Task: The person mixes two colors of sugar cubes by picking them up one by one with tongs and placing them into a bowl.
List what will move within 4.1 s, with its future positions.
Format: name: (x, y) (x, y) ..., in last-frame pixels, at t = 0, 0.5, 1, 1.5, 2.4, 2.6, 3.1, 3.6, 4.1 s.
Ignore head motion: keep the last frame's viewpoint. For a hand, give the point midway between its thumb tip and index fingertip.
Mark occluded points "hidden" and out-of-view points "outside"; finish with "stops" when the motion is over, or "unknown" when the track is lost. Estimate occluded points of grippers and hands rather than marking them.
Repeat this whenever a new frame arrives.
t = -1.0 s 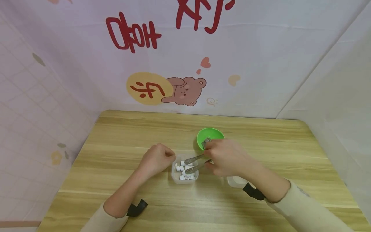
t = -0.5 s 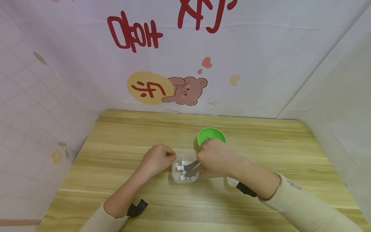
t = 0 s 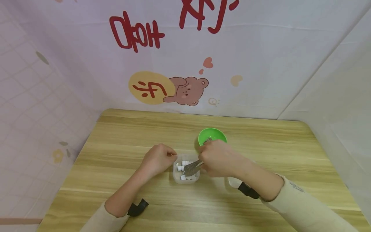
metal tongs: (195, 167) (203, 157) (216, 141) (226, 139) (230, 138) (226, 140) (210, 152) (195, 163) (190, 164)
right hand: (208, 166) (212, 160) (224, 145) (235, 143) (238, 143) (234, 144) (219, 155) (204, 164) (200, 164)

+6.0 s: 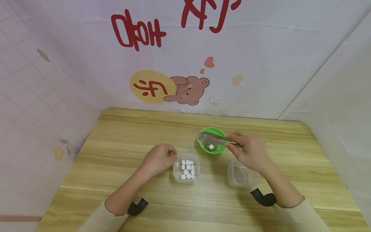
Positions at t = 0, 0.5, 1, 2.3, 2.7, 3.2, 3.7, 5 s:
metal tongs: (218, 140) (230, 139) (231, 141) (196, 158) (192, 164) (189, 163) (187, 165) (230, 139)
white sugar cube: (200, 138) (212, 141) stops
right hand: (227, 144) (239, 144) (240, 145) (205, 159) (204, 164) (200, 164) (199, 165) (238, 142)

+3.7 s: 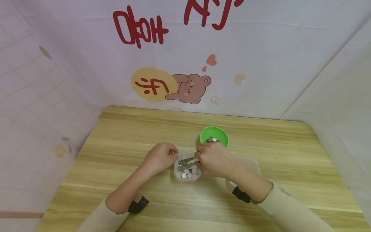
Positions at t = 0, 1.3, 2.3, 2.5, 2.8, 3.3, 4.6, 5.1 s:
metal tongs: (189, 163) (232, 137) (225, 141) (221, 145) (210, 150) (198, 158) (191, 161) (209, 148)
white sugar cube: (184, 161) (184, 161) (184, 161) (184, 161) (184, 161) (184, 161) (183, 161) (194, 146)
right hand: (201, 163) (240, 141) (233, 145) (227, 148) (218, 152) (207, 160) (203, 164) (218, 151)

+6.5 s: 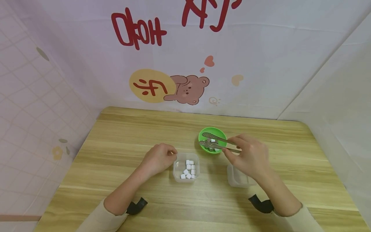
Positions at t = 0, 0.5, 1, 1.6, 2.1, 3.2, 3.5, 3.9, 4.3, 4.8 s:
metal tongs: (220, 142) (209, 149) (197, 162) (190, 170) (188, 171) (217, 144) (226, 138) (233, 138) (232, 139) (225, 143)
white sugar cube: (183, 176) (183, 176) (183, 176) (182, 175) (182, 175) hidden hidden (208, 143) stops
right hand: (227, 146) (218, 152) (207, 163) (202, 170) (200, 170) (225, 147) (233, 142) (241, 142) (241, 143) (232, 147)

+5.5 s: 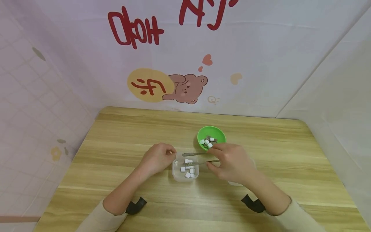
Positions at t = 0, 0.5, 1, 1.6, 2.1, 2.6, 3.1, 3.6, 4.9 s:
metal tongs: (199, 159) (190, 165) (189, 166) (192, 163) (206, 148) (227, 139) (235, 140) (232, 142) (198, 156)
white sugar cube: (183, 169) (183, 169) (182, 168) (181, 165) (193, 158) (205, 151) (218, 144) stops
right hand: (208, 160) (202, 166) (202, 167) (203, 166) (216, 150) (236, 144) (243, 145) (241, 145) (209, 156)

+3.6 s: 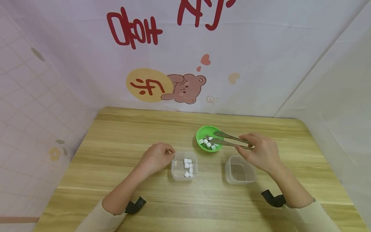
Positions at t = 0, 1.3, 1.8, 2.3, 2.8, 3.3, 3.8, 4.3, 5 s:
metal tongs: (231, 140) (197, 155) (192, 165) (189, 168) (192, 164) (206, 148) (227, 135) (232, 135) (225, 143)
white sugar cube: (187, 175) (187, 175) (186, 174) (186, 172) (185, 168) (190, 150) (201, 145) (211, 141) (211, 141)
right hand: (240, 144) (208, 155) (206, 164) (203, 167) (206, 165) (215, 150) (236, 138) (241, 139) (233, 145)

